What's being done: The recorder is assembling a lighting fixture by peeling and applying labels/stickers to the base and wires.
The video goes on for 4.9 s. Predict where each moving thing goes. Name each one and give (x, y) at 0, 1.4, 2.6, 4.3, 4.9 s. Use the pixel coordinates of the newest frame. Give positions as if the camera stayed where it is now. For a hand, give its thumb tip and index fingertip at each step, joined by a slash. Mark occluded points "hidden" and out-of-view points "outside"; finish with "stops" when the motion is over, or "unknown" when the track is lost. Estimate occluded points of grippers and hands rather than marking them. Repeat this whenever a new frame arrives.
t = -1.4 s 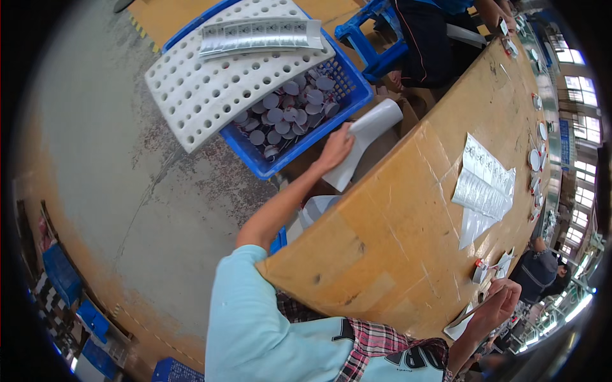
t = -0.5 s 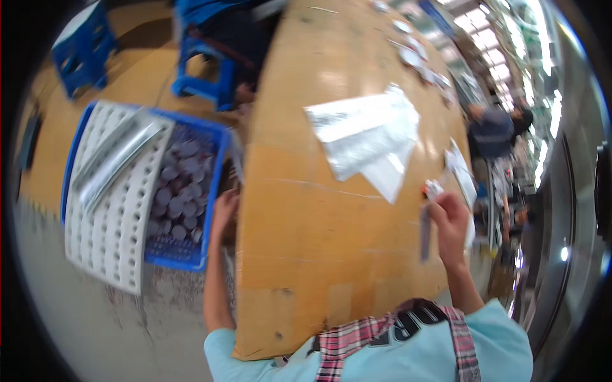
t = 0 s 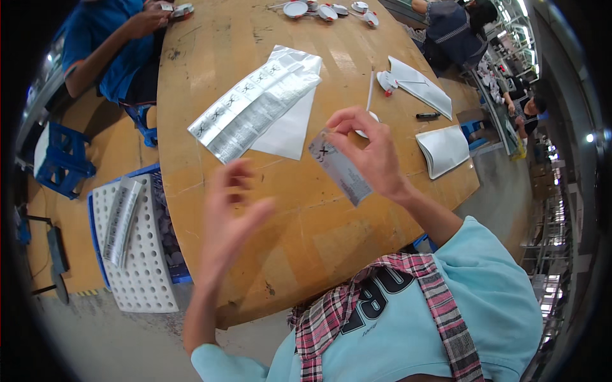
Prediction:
silver printed label: (339, 168) (360, 155) (365, 148) stops
left hand: (271, 203)/(250, 164) (360, 152)/(358, 150) (353, 141)/(352, 141) unknown
right hand: (331, 137)/(334, 126) (399, 176)/(397, 146) (375, 146)/(369, 149) (374, 151)/(368, 149) (373, 151)/(367, 145)

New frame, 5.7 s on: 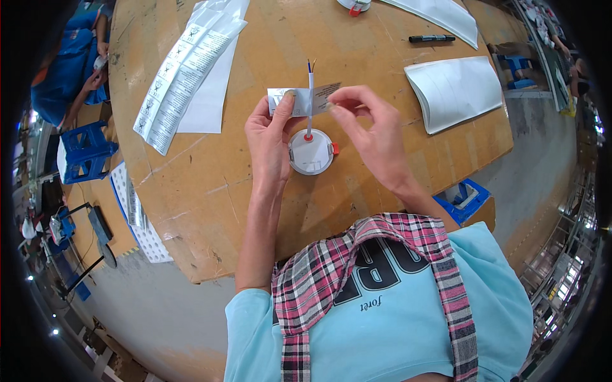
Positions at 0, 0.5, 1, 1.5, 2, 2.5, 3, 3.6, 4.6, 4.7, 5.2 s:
silver printed label: (306, 101) (299, 105) (298, 104) (301, 102) (298, 103) (296, 106) (286, 97) (294, 105) (305, 85) (304, 89) (294, 83)
white downlight with red clips and cable: (311, 152) (312, 152) (311, 152) (309, 153) (298, 153) (292, 154) (287, 155) (284, 156) (284, 148) (285, 148) (288, 143)
left hand: (287, 98)/(294, 92) (294, 104)/(300, 101) (298, 103)/(301, 103) (299, 106)/(303, 104) (291, 108)/(290, 108) (288, 109)/(293, 105) (255, 88)/(287, 90) (260, 74)/(282, 68) (304, 91)/(311, 87) (298, 86)/(304, 89) (283, 80)/(295, 66)
right hand: (332, 112)/(336, 99) (321, 109)/(321, 104) (320, 110)/(323, 104) (316, 98)/(319, 89) (318, 94)/(315, 94) (315, 105)/(310, 95) (298, 101)/(281, 77) (302, 99)/(299, 91) (317, 98)/(298, 81) (314, 94)/(296, 77) (299, 81)/(281, 48)

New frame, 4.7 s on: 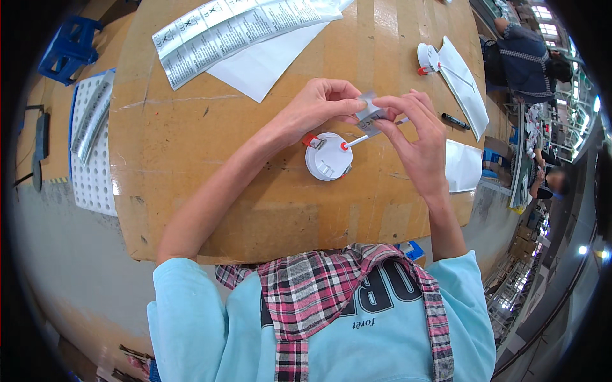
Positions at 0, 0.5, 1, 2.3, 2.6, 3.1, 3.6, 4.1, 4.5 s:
silver printed label: (371, 114) (363, 103) (358, 103) (352, 103) (353, 102) (354, 100) stops
left hand: (367, 108)/(362, 111) (355, 93)/(364, 86) (349, 93)/(357, 89) (343, 92)/(350, 86) (343, 90)/(349, 87) (339, 89)/(349, 85) (337, 90)/(347, 85) (333, 90)/(346, 83) (332, 89)/(349, 81)
right hand: (379, 125)/(379, 102) (373, 105)/(383, 70) (366, 103)/(370, 65) (358, 98)/(364, 59) (358, 96)/(364, 57) (358, 94)/(364, 58) stops

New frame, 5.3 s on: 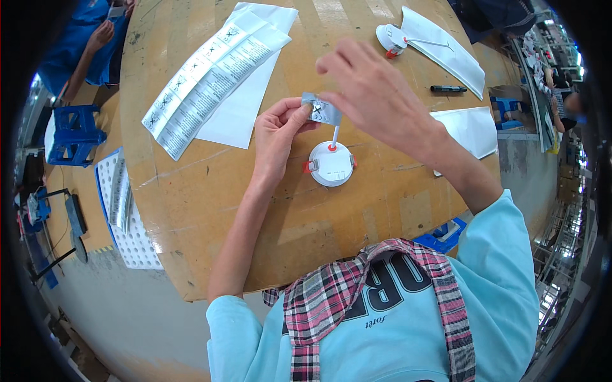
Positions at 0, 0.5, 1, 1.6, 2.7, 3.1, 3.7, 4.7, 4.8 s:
silver printed label: (322, 110) (321, 111) (326, 113) (329, 113) (332, 114) (337, 115) (336, 118) (337, 115) (319, 126)
white downlight with red clips and cable: (331, 164) (332, 165) (337, 163) (340, 162) (346, 165) (348, 168) (344, 170) (336, 173) (315, 174)
left hand: (307, 106)/(314, 102) (307, 100)/(316, 99) (310, 103)/(316, 103) (315, 103)/(321, 101) (331, 112)/(329, 103) (328, 109)/(335, 107) (327, 110)/(333, 112) (343, 192)/(334, 151) (321, 183)/(312, 150)
right hand: (332, 92)/(333, 71) (339, 102)/(327, 86) (342, 111)/(337, 95) (344, 108)/(344, 97) (347, 107)/(344, 112) (352, 104)/(348, 112) (346, 110)/(344, 114) (395, 102)/(384, 92) (401, 111)/(390, 100)

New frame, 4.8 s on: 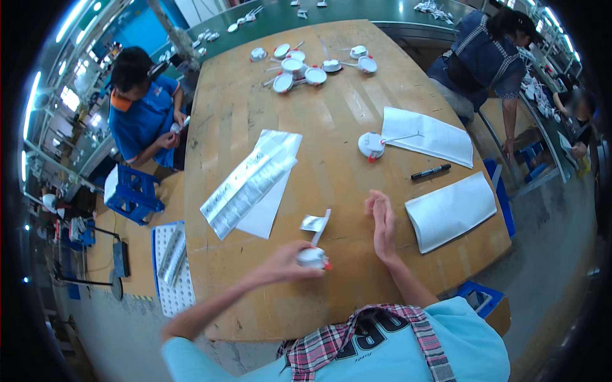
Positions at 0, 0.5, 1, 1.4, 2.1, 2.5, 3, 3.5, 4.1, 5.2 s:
white-backed sheet of silver labels: (451, 210) (451, 210) (451, 210) (451, 210) (451, 210) (449, 210) (434, 239) (334, 293) (335, 291) (335, 281)
left hand: (315, 265)/(311, 242) (357, 141)/(355, 133) (415, 259)/(434, 224) (416, 255)/(432, 223) (382, 269)/(391, 262) (378, 270)/(385, 264) (411, 264)/(419, 246) (296, 323)/(303, 318) (284, 323)/(295, 317) (281, 300)/(274, 292)
right hand: (373, 202)/(367, 195) (342, 217)/(340, 211) (314, 239)/(312, 232) (315, 241)/(313, 237) (362, 267)/(356, 254) (454, 240)/(449, 228) (437, 262)/(432, 252) (394, 285)/(385, 280) (407, 277)/(390, 276) (393, 261)/(392, 250)

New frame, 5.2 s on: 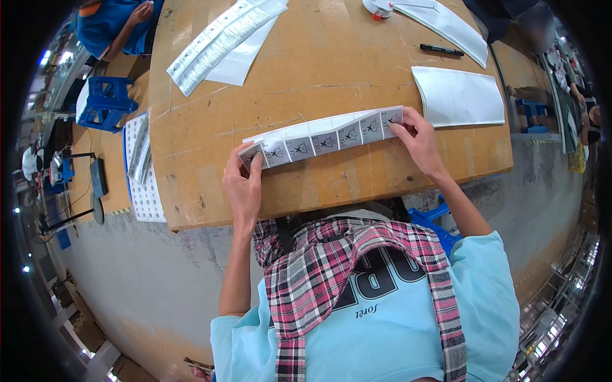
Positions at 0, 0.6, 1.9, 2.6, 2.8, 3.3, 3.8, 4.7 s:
left hand: (258, 155)/(250, 146) (253, 166)/(250, 163) (250, 156)/(247, 158) (254, 152)/(248, 152) (254, 151)/(249, 152) (256, 150)/(249, 150) (251, 149)/(245, 151) (257, 157)/(279, 136)
right hand: (393, 126)/(393, 114) (401, 134)/(402, 131) (396, 123)/(396, 116) unknown

